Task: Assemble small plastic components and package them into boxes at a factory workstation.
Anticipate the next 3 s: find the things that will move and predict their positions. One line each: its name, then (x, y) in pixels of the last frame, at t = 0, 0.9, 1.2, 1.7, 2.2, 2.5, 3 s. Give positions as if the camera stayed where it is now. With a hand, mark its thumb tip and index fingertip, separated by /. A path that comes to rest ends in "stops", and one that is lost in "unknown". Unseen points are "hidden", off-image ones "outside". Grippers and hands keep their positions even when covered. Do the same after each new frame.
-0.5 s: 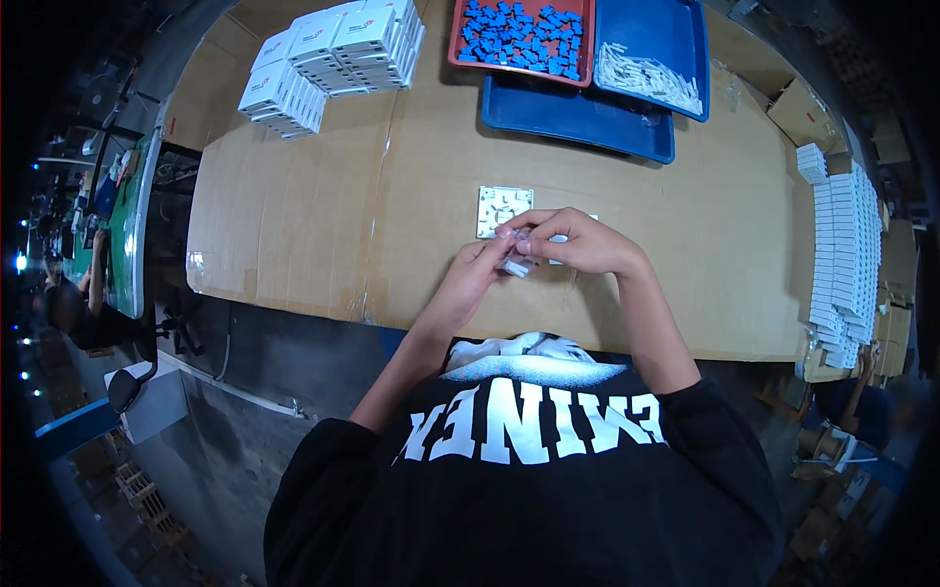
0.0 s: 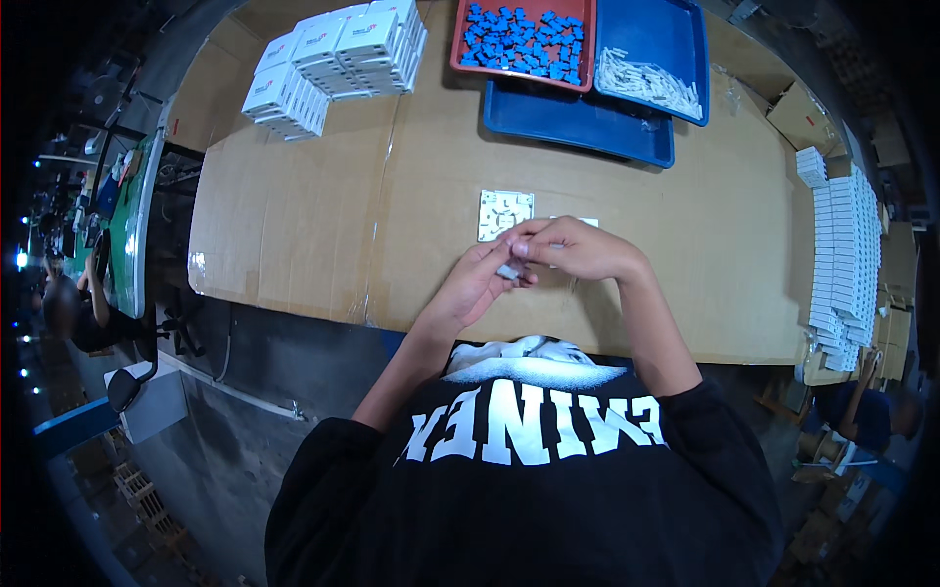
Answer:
small clear plastic bag with white parts: (511, 267) (513, 273) (520, 279) (528, 277) (494, 228) (500, 241) (515, 250)
thin white plastic stick: hidden hidden hidden (686, 46) (594, 168) (557, 221) (524, 235)
left hand: (507, 237)/(532, 246) (509, 253)/(534, 258) (518, 261)/(541, 265) (524, 267)/(541, 256) (469, 214)/(501, 209) (477, 222)/(511, 222) (496, 232)/(526, 238)
right hand: (520, 246)/(517, 263) (669, 88)/(665, 81) (667, 87)/(668, 82) (687, 61)/(678, 56) (613, 175)/(606, 169) (573, 220)/(569, 212) (537, 232)/(531, 228)

